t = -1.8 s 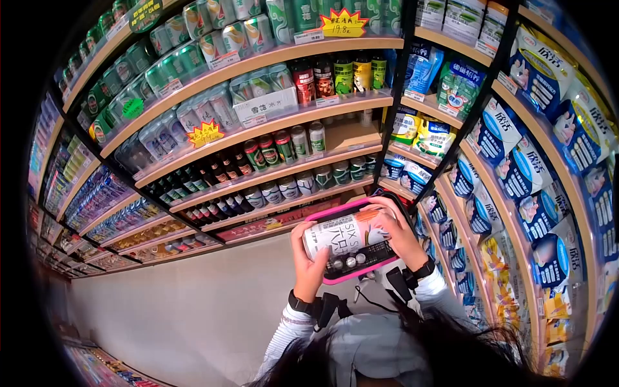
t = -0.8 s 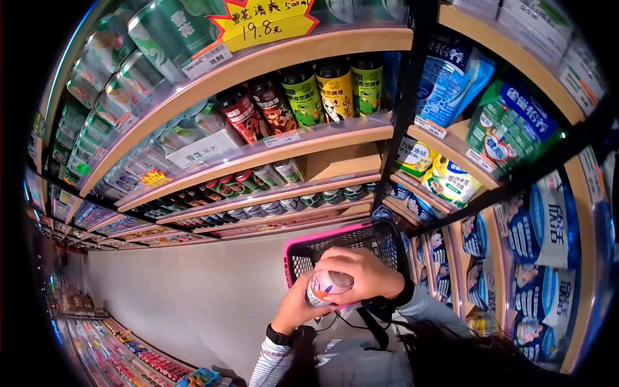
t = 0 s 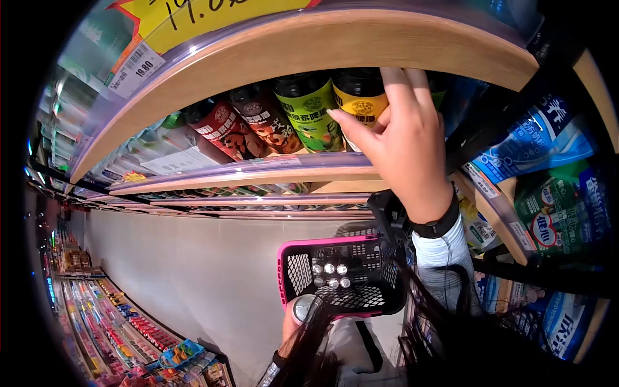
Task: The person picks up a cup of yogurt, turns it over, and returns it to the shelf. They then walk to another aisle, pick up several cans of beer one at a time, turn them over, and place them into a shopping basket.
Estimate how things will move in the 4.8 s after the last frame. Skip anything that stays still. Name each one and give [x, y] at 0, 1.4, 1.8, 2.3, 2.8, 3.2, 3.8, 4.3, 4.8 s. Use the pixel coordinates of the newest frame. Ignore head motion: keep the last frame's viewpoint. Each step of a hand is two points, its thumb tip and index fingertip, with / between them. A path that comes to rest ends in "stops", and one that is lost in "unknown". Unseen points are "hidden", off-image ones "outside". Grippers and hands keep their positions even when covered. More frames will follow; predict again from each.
pink and white Six Swans beer can: [306, 310] [307, 309] [302, 321] outside outside outside outside outside [352, 330]
left hand: [326, 318]/[311, 299] [314, 312]/[306, 301] [321, 330]/[293, 304] outside/[253, 373] outside outside outside outside/[281, 386] [342, 338]/[343, 320]
right hand: [352, 114]/[377, 61] [317, 284]/[311, 263] [303, 339]/[295, 306] outside outside outside outside outside [347, 336]/[358, 321]

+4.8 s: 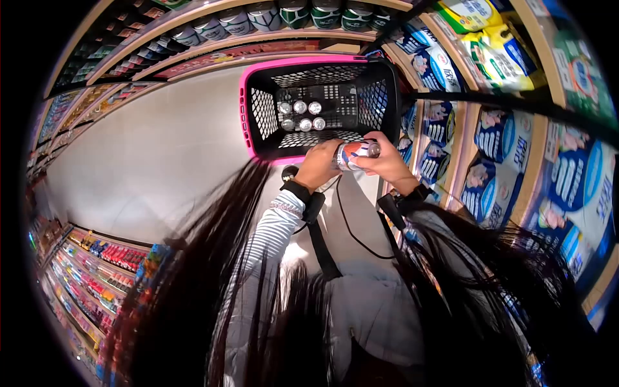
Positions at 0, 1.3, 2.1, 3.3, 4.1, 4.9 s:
pink and white Six Swans beer can: [356, 155] [331, 122] [331, 110] [325, 110] stops
pink and white Six Swans beer can: hidden hidden hidden outside [343, 96] [219, 231]
left hand: [340, 170]/[342, 140] [330, 108]/[328, 108] [330, 90]/[335, 90] outside [328, 121]/[317, 86] [229, 253]/[203, 216]
right hand: [353, 159]/[363, 140] [328, 109]/[335, 103] [337, 87]/[340, 82] outside [357, 98]/[369, 72] [228, 238]/[232, 197]

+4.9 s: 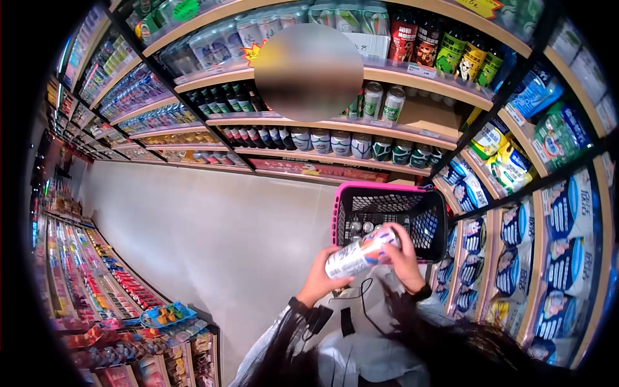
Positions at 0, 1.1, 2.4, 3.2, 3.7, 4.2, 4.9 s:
pink and white Six Swans beer can: [362, 253] [375, 317] [363, 319] [477, 253] [509, 221] [417, 255] [329, 313]
left hand: [352, 280]/[339, 250] [357, 330]/[305, 337] [363, 328]/[361, 279] [365, 289]/[235, 38] [365, 348]/[75, 103] [350, 305]/[284, 228] [350, 322]/[317, 283]
right hand: [385, 244]/[387, 226] [485, 298]/[452, 227] [346, 384]/[367, 307] [465, 280]/[494, 211] [519, 240]/[523, 174] [440, 274]/[421, 169] [353, 367]/[294, 287]

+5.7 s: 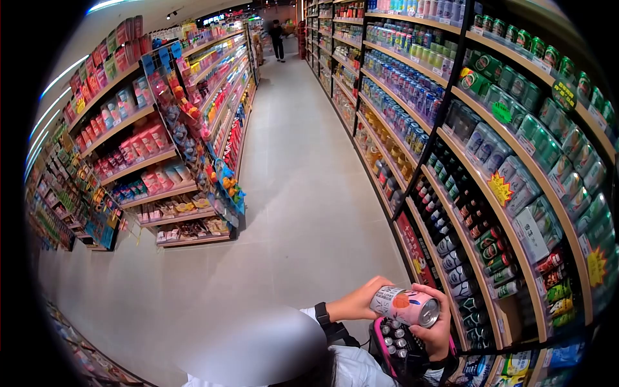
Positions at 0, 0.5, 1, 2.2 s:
pink and white Six Swans beer can: [404, 306] [411, 311] [453, 325] [464, 345]
left hand: [381, 314]/[394, 287] [386, 314]/[399, 291] [427, 330]/[440, 308] [439, 351]/[451, 331]
right hand: [409, 330]/[427, 289] [415, 332]/[431, 301] [463, 343]/[472, 314] [474, 361]/[482, 333]

